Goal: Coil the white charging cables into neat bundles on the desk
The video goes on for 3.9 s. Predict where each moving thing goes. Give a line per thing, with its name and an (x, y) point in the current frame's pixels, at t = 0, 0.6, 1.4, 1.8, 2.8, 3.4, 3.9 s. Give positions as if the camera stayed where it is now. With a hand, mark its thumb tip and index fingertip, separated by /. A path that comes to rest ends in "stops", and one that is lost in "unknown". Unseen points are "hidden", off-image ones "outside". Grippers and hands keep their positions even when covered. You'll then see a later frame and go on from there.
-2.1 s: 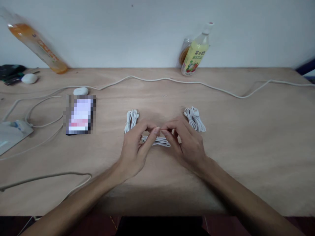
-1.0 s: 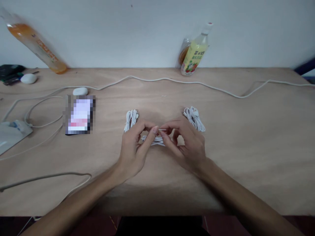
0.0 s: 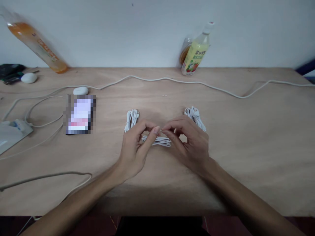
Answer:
white twist tie: (160, 130) (160, 129) (159, 126) (159, 124) (159, 124) (162, 127) (160, 125)
left hand: (159, 128)/(160, 136) (156, 125)/(158, 133) (157, 123)/(155, 130) (159, 124)/(157, 131) (160, 128)/(156, 136) (164, 130)/(161, 138) (161, 128)/(157, 138)

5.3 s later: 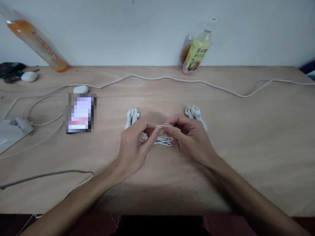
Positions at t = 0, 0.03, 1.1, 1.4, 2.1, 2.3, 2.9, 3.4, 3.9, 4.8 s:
left hand: (160, 128)/(159, 135) (160, 128)/(159, 135) (159, 128)/(159, 134) (159, 128)/(159, 135) (161, 129)/(161, 134) (161, 129)/(161, 135) (160, 128)/(161, 135) (158, 125)/(159, 136) (154, 123)/(156, 138) (157, 123)/(159, 135)

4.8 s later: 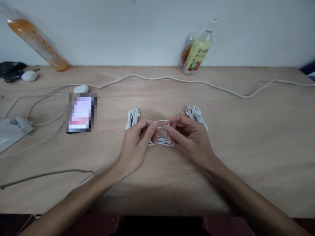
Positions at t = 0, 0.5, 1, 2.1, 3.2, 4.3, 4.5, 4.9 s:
white twist tie: (162, 123) (163, 125) (163, 124) (164, 126) (164, 128) (165, 126) (164, 126) (169, 120)
left hand: (158, 123)/(159, 135) (161, 125)/(161, 138) (161, 124)/(161, 138) (162, 127)/(160, 141) (164, 128)/(163, 140) (164, 129)/(163, 137) (163, 127)/(162, 136) (157, 127)/(157, 126)
right hand: (162, 128)/(164, 130) (163, 130)/(161, 130) (163, 129)/(164, 133) (163, 128)/(165, 136) (167, 125)/(171, 141) (167, 124)/(171, 139) (168, 124)/(171, 138) (172, 119)/(172, 129)

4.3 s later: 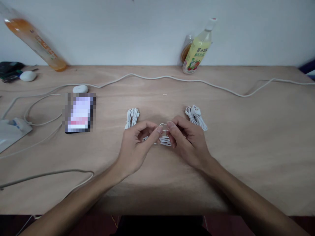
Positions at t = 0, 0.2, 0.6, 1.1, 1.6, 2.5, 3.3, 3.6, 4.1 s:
white twist tie: (164, 126) (163, 125) (168, 119) (169, 123) hidden hidden hidden hidden hidden
coiled white charging cable: (160, 140) (160, 140) (160, 140) (160, 140) (156, 140) (161, 127) (159, 130) (159, 130) (160, 132)
left hand: (163, 129)/(162, 137) (163, 127)/(161, 135) (156, 126)/(156, 126) (151, 121)/(148, 118) (148, 119)/(143, 116) (143, 115)/(144, 112) (159, 123)/(161, 121) (156, 122)/(160, 121) (162, 126)/(161, 120)
right hand: (166, 124)/(171, 139) (167, 123)/(171, 137) (172, 118)/(171, 129) (172, 120)/(171, 121) (153, 144)/(153, 140) (158, 129)/(157, 128) (161, 126)/(160, 127) stops

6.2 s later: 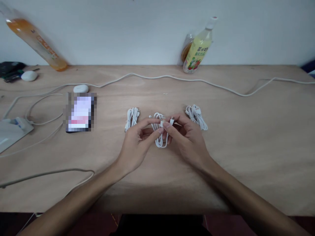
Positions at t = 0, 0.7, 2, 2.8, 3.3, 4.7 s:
left hand: (166, 128)/(166, 124) (164, 124)/(156, 125) (165, 126)/(162, 124) (165, 126)/(161, 121) (164, 125)/(163, 122) (166, 128)/(163, 128)
right hand: (161, 122)/(164, 127) (164, 125)/(157, 115) (164, 119)/(163, 127) (162, 123)/(166, 123) (163, 122)/(162, 126) (161, 122)/(161, 127)

